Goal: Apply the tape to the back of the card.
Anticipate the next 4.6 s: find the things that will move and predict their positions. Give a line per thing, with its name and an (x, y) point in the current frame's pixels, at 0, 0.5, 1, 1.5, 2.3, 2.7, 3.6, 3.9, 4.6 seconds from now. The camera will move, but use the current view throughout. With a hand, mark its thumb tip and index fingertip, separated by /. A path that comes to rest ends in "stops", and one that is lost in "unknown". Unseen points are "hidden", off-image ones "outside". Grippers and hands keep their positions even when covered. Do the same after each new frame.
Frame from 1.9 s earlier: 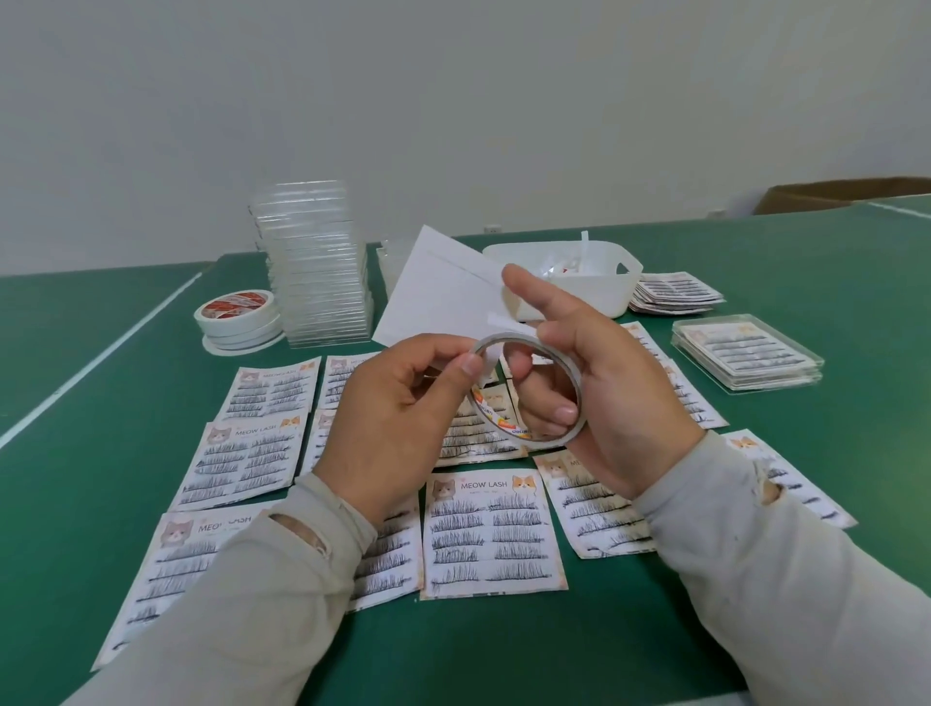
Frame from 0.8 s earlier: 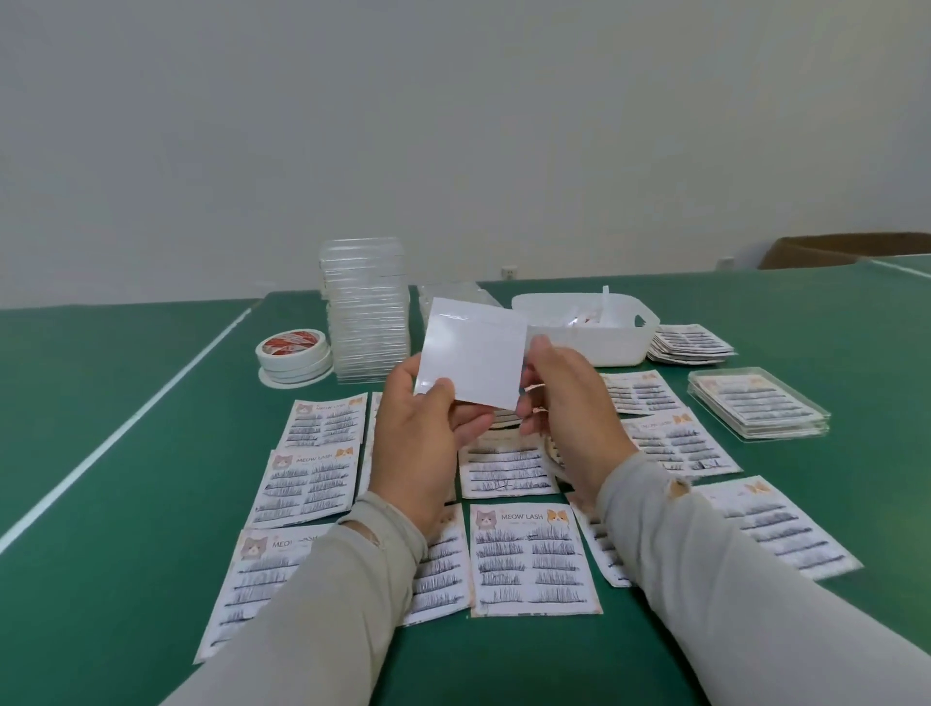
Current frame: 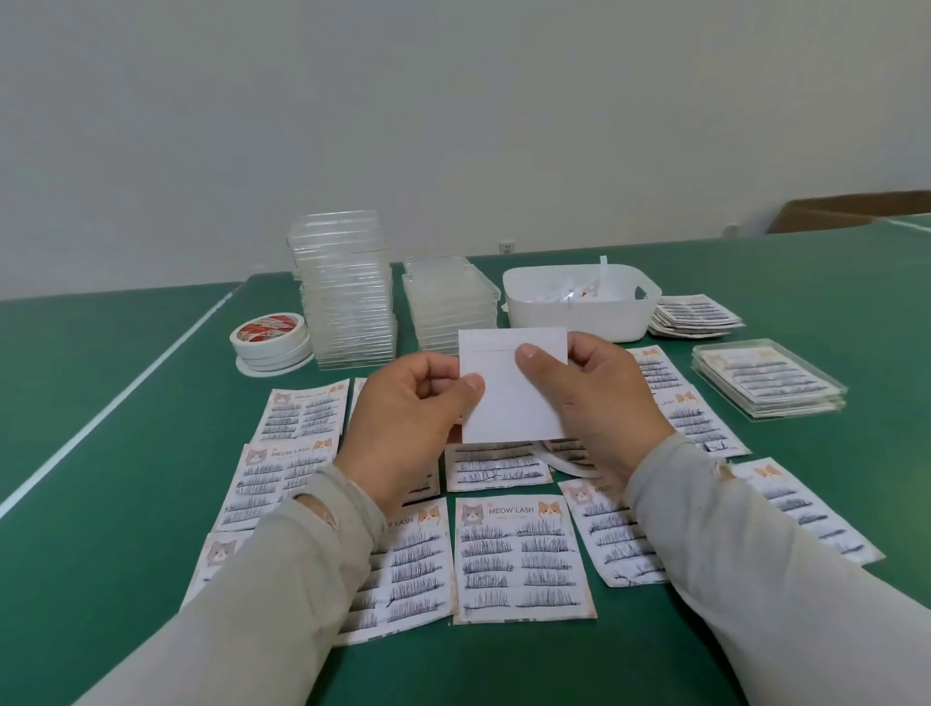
left hand: (474, 378)/(472, 377) (473, 377)/(472, 377) (469, 369)/(478, 386) (466, 362)/(480, 371) (467, 364)/(473, 352) (467, 369)/(470, 369) (468, 365)/(473, 360) (469, 366)/(470, 360) (474, 370)/(469, 378)
right hand: (521, 350)/(516, 357) (517, 346)/(504, 351) (513, 347)/(494, 350) (496, 376)/(488, 366) (500, 371)/(496, 360) (497, 373)/(490, 364) (504, 371)/(495, 361) (500, 367)/(496, 358) (502, 365)/(501, 357)

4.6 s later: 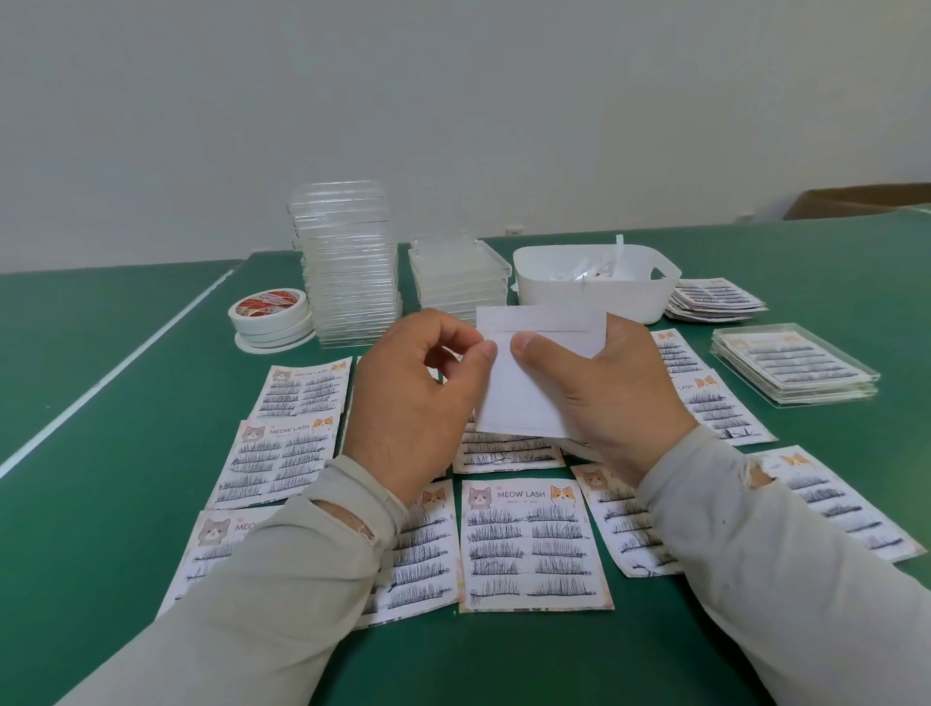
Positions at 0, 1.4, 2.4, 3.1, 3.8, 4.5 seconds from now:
white eyelash card: (540, 371) (535, 376) (540, 371) (522, 391) (540, 371) (538, 374)
left hand: (486, 344)/(481, 351) (480, 337)/(474, 343) (437, 321)/(452, 322) (440, 335)/(432, 325) (476, 337)/(484, 324) (477, 338)/(485, 329)
right hand: (516, 340)/(515, 331) (510, 342)/(508, 336) (519, 336)/(516, 331) (500, 358)/(497, 355) (522, 336)/(517, 329) (516, 335)/(513, 332)

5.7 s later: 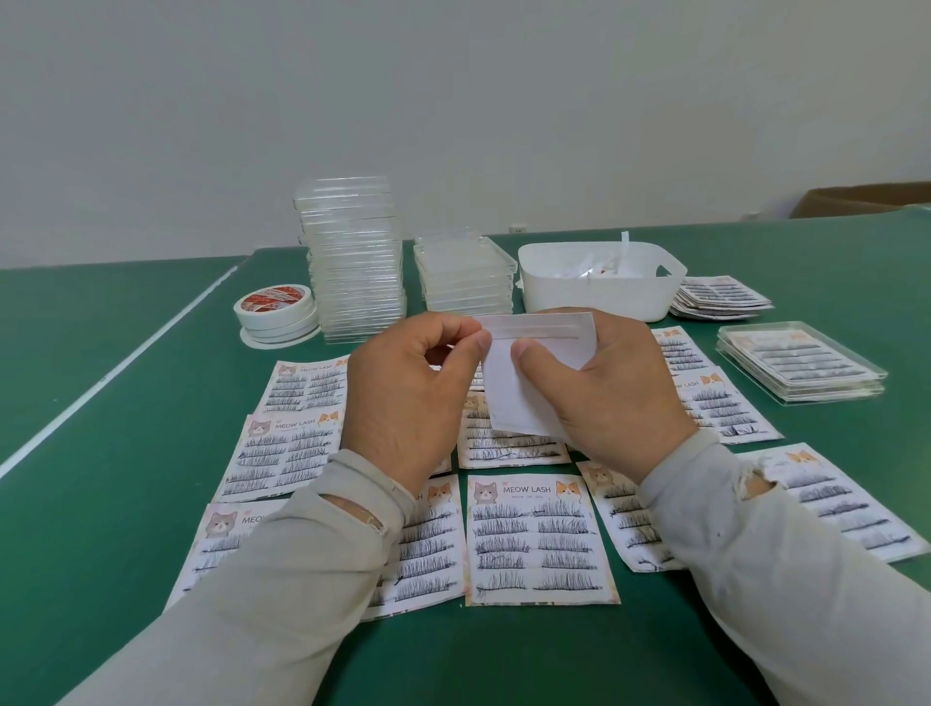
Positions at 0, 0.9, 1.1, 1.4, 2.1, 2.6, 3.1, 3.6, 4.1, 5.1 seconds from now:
left hand: (481, 330)/(490, 331) (479, 330)/(485, 333) (479, 331)/(486, 338) (470, 345)/(473, 363) (452, 306)/(468, 347) (445, 333)/(430, 326) (469, 316)/(472, 341) (483, 332)/(489, 320) (483, 336)/(483, 332) (473, 338)/(479, 355)
right hand: (514, 338)/(510, 325) (519, 335)/(520, 330) (516, 339)/(509, 330) (514, 343)/(504, 331) (527, 333)/(523, 336) (509, 345)/(510, 345) (528, 334)/(520, 329) (522, 330)/(523, 331) (514, 337)/(518, 326) (510, 343)/(496, 333)

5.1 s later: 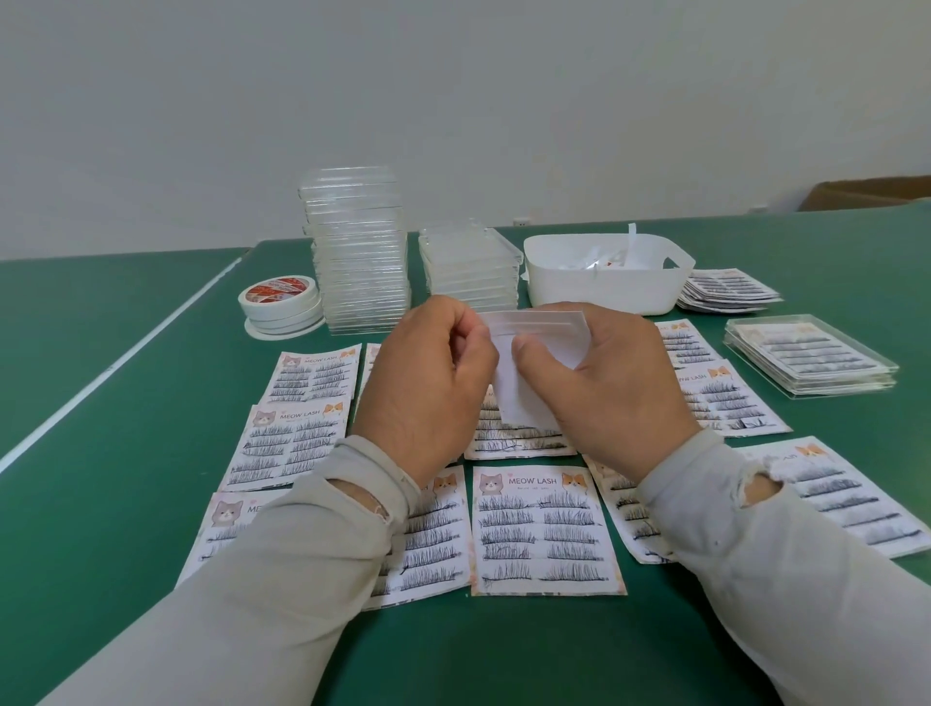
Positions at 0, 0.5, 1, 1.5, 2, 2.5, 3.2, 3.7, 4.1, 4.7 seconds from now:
white eyelash card: (538, 365) (521, 385) (529, 359) (475, 323) (476, 321) (494, 316) (551, 302) (545, 303) (551, 299) (561, 294)
white tape backing strip: hidden (504, 332) (562, 277) (621, 239) hidden hidden hidden hidden hidden hidden
left hand: (480, 328)/(486, 345) (482, 312)/(488, 329) (495, 349)/(485, 378) (427, 317)/(450, 345) (430, 315)/(457, 342) (447, 309)/(478, 322) (457, 314)/(485, 306) (485, 350)/(476, 309) (433, 331)/(447, 310) (495, 338)/(504, 321)
right hand: (517, 333)/(503, 323) (513, 344)/(505, 326) (554, 296)/(547, 303) (620, 219)/(617, 223) (672, 216)/(654, 231) (544, 312)/(549, 355) (546, 305)/(525, 307) (539, 306)/(520, 306) (543, 302)/(527, 306) (549, 299)/(533, 300)

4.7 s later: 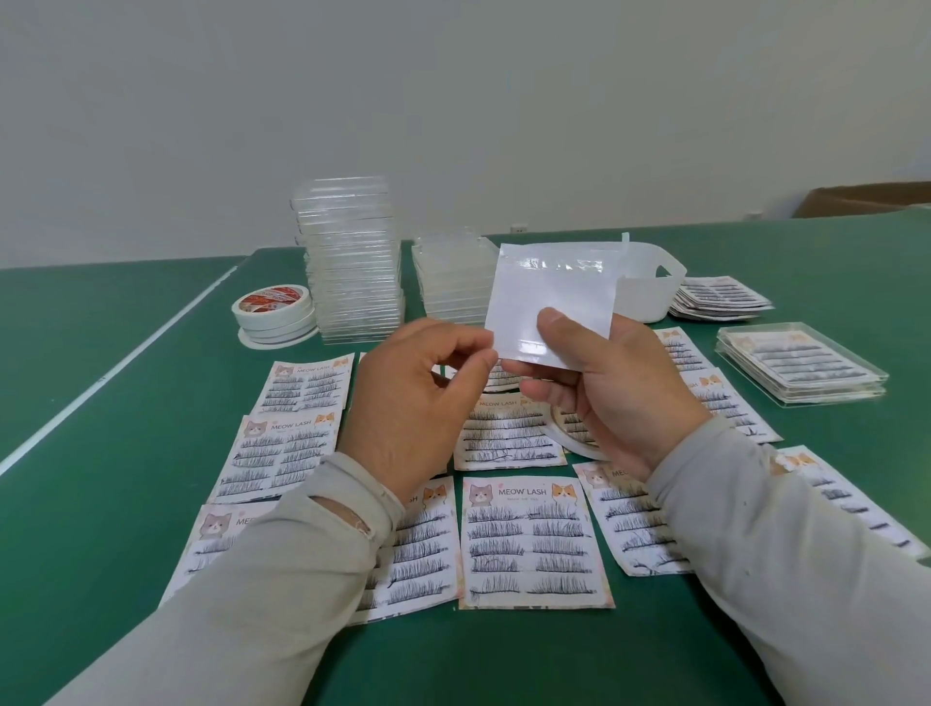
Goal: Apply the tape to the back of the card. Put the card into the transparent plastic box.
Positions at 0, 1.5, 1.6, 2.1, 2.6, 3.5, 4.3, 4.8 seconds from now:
white eyelash card: (551, 306) (537, 314) (539, 314) (492, 331) (477, 328) (493, 317) (613, 263) (595, 240)
transparent hinged plastic box: (461, 255) (461, 255) (461, 255) (461, 255) (461, 255) (461, 255) (469, 248) (486, 274)
white tape backing strip: hidden hidden hidden (494, 362) (568, 326) hidden hidden hidden
left hand: (486, 349)/(494, 333) (475, 357)/(481, 362) (489, 361)/(493, 370) (463, 343)/(471, 350) (440, 345)/(461, 331) (439, 354)/(458, 339) (457, 279)/(451, 262) (448, 272)/(470, 243)
right hand: (540, 310)/(524, 311) (537, 307)/(515, 312) (539, 309)/(516, 314) (548, 306)/(549, 330) (577, 304)/(572, 307) (575, 282)/(555, 287) (640, 287)/(633, 297) (607, 286)/(583, 286)

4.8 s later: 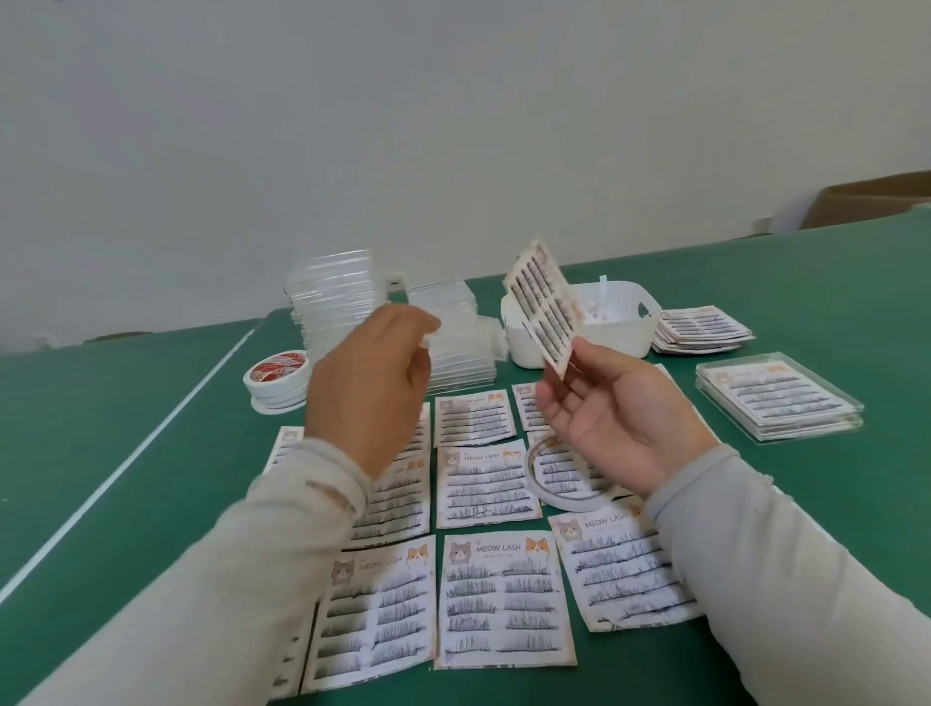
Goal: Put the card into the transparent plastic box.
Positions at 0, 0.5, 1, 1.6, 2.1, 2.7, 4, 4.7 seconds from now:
white eyelash card: (544, 307) (484, 392) (434, 369) (442, 370) (445, 366) (516, 297) (426, 419) (428, 436)
transparent hinged plastic box: (454, 341) (468, 426) (409, 407) (420, 405) (425, 402) (442, 422) (432, 433) (434, 437)
left hand: (414, 347)/(432, 319) (406, 361)/(488, 374) (340, 367)/(419, 353) (348, 363)/(420, 360) (352, 365)/(425, 362) (382, 365)/(446, 385) (358, 370)/(461, 377) (357, 367)/(462, 383)
right hand: (559, 347)/(538, 348) (488, 400)/(445, 409) (473, 397)/(448, 402) (474, 396)/(450, 399) (479, 392)/(455, 394) (546, 331)/(525, 328) (471, 428)/(470, 368) (470, 446)/(460, 385)

